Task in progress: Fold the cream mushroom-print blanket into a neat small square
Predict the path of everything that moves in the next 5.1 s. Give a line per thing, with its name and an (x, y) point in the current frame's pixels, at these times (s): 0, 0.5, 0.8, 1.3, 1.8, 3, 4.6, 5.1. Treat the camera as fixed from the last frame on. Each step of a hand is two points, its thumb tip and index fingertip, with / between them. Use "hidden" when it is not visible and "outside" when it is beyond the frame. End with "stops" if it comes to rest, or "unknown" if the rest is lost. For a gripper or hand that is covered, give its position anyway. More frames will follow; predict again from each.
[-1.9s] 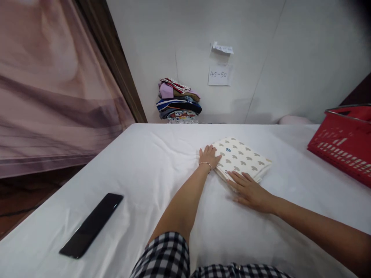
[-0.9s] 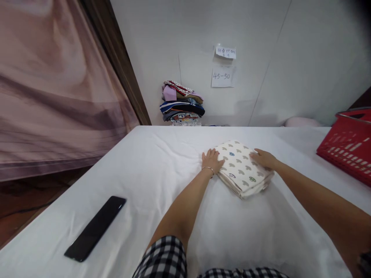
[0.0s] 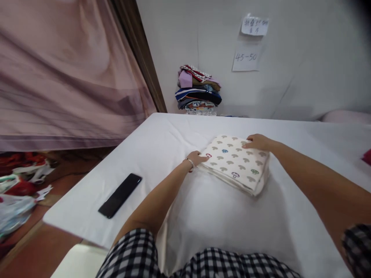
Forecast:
left hand: (210, 158)/(203, 156) (205, 147)/(204, 144) (209, 159)/(210, 153) (253, 189)/(251, 178) (254, 180)/(249, 183) (262, 199)/(256, 189) (221, 153)/(212, 144) (215, 149)/(206, 148)
right hand: (243, 146)/(245, 142) (238, 162)/(234, 151) (236, 172)/(232, 160) (277, 156)/(275, 156) (261, 162)/(266, 167) (261, 148)/(259, 142) (240, 193)/(233, 177) (267, 177)/(271, 168)

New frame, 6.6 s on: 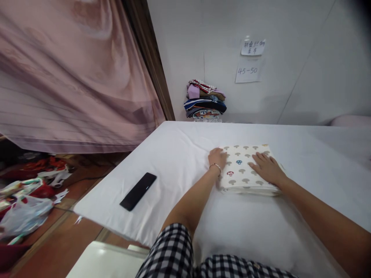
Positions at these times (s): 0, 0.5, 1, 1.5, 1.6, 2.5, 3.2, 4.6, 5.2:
cream mushroom-print blanket: (249, 168) (249, 168) (247, 168) (250, 168) (250, 168) (261, 113) (243, 174) stops
left hand: (225, 153)/(224, 150) (217, 147)/(217, 149) (225, 147)/(219, 152) (228, 148)/(222, 150) (229, 146)/(224, 148) (232, 101)/(228, 90) (205, 188)/(216, 184) (213, 186)/(223, 179) (213, 184)/(219, 173)
right hand: (251, 164)/(252, 157) (251, 164)/(252, 158) (252, 163)/(252, 158) (261, 152)/(269, 148) (262, 150)/(263, 150) (293, 114)/(300, 103) (292, 193)/(282, 186) (275, 192)/(278, 186) (271, 192)/(275, 179)

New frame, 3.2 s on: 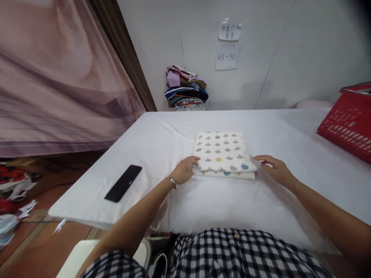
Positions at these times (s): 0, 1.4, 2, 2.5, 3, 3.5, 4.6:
left hand: (190, 171)/(200, 166) (198, 169)/(206, 161) (198, 167)/(203, 157) stops
right hand: (260, 163)/(254, 160) (248, 165)/(251, 161) (245, 165)/(249, 155) (246, 158)/(248, 154) stops

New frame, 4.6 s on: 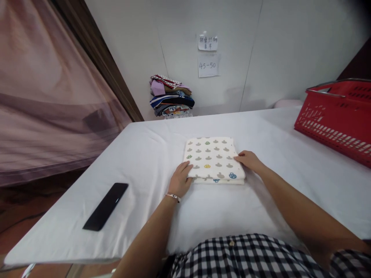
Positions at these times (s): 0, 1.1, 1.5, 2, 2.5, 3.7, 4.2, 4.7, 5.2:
right hand: (235, 158)/(237, 158) (235, 157)/(236, 155) (236, 157)/(237, 157) (234, 154)/(235, 155) (231, 156)/(235, 147) (209, 156)/(210, 147) (213, 151)/(215, 145) (214, 151)/(215, 145) (215, 145)/(218, 140)

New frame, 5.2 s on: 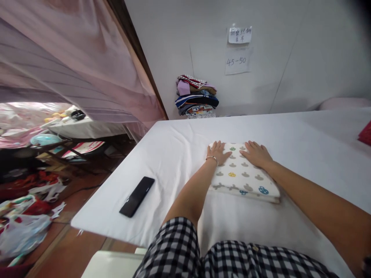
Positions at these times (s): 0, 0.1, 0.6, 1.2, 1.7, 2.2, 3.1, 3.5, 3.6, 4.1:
cream mushroom-print blanket: (241, 170) (241, 170) (236, 166) (230, 163) (229, 163) (227, 162) stops
left hand: (232, 151)/(225, 143) (231, 150)/(224, 142) (215, 162)/(207, 156) (201, 156)/(197, 153) (196, 170)/(195, 162) (192, 166)/(193, 160) (240, 193)/(247, 184) (241, 192)/(246, 185) (241, 192)/(246, 185) (245, 194)/(248, 184)
right hand: (241, 150)/(244, 144) (241, 151)/(244, 144) (244, 185)/(240, 170) (234, 193)/(227, 178) (234, 193)/(228, 178) (232, 193)/(225, 179) (256, 147)/(258, 152) stops

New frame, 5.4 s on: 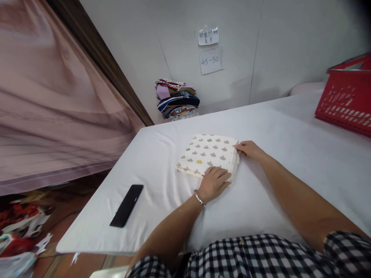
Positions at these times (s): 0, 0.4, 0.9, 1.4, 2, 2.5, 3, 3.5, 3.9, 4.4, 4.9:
left hand: (230, 183)/(231, 176) (230, 183)/(231, 177) (230, 183)/(231, 176) (230, 183)/(231, 177) (228, 173)/(228, 176) (232, 166)/(228, 166) (232, 166)/(230, 169) stops
right hand: (232, 146)/(240, 151) (233, 147)/(238, 150) (232, 146)/(238, 151) (233, 147)/(239, 151) (229, 152)/(239, 156) (232, 159)/(237, 161) (232, 159)/(239, 161) (232, 157)/(239, 160) (236, 155)/(240, 158) stops

